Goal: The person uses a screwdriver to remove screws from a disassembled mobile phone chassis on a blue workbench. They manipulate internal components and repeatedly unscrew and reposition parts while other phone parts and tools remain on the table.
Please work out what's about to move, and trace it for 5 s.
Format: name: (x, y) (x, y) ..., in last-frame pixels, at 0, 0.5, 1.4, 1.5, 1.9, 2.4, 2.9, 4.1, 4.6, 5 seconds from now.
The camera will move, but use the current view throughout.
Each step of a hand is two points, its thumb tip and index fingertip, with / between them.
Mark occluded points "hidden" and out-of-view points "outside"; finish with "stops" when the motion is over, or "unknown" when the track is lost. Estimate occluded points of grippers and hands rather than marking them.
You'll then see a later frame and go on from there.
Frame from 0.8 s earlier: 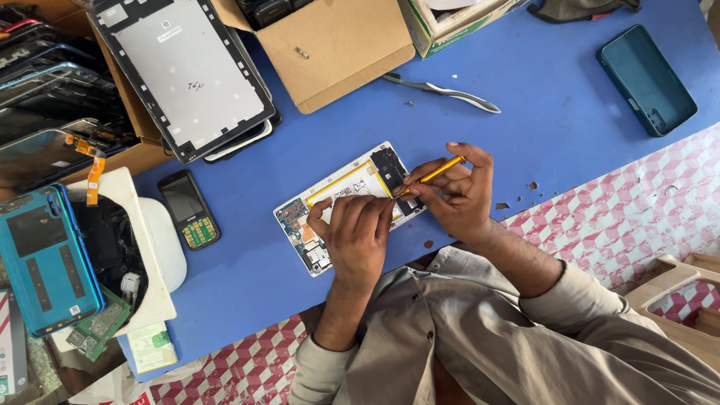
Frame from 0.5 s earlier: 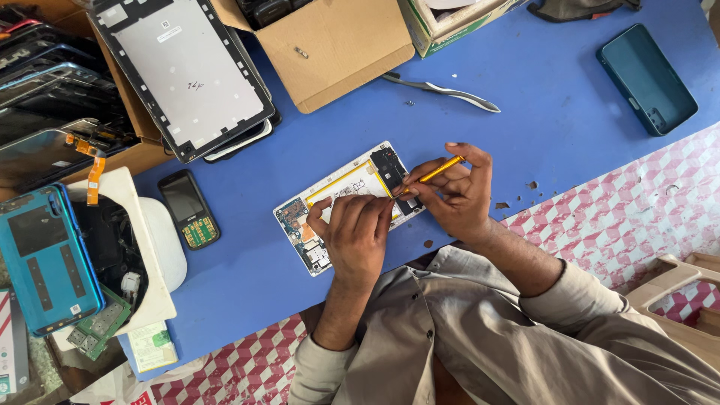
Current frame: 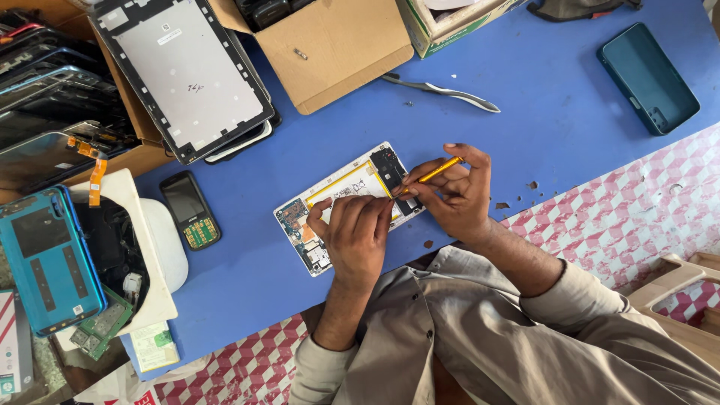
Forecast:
yellow precision screwdriver: (431, 174) (434, 173) (436, 174) (435, 174) (432, 175) (431, 175) (444, 157) (422, 122) (416, 126) (413, 128)
left hand: (392, 202)/(385, 205) (396, 204)/(386, 204) (395, 204)/(385, 205) (395, 204)/(385, 206) (394, 204)/(386, 205) (401, 205)/(387, 193) (403, 204)/(378, 181) (410, 201)/(391, 176) stops
right hand: (415, 185)/(447, 149) (421, 180)/(453, 144) (423, 181)/(454, 144) (424, 182)/(453, 145) (420, 184)/(450, 147) (419, 183)/(449, 146) (432, 163)/(472, 123) (407, 134)/(436, 89) (405, 137)/(429, 97) (402, 137)/(425, 98)

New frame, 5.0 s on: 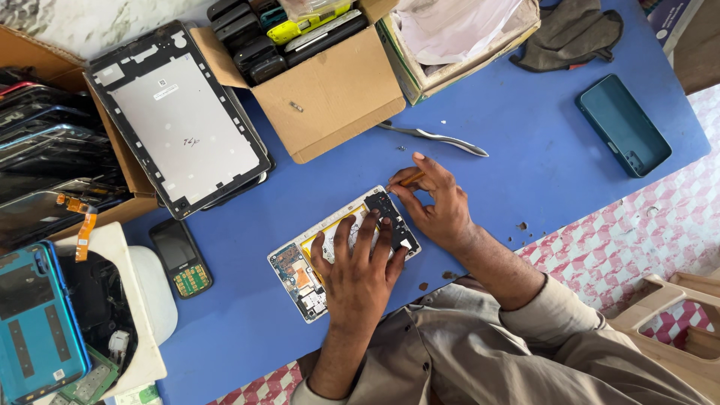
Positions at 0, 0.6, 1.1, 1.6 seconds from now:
yellow precision screwdriver: (407, 180) (395, 185) (390, 185) (386, 184)
right hand: (396, 186)/(419, 154) (395, 197)/(394, 174) (393, 202)/(381, 193) (377, 195)/(380, 163)

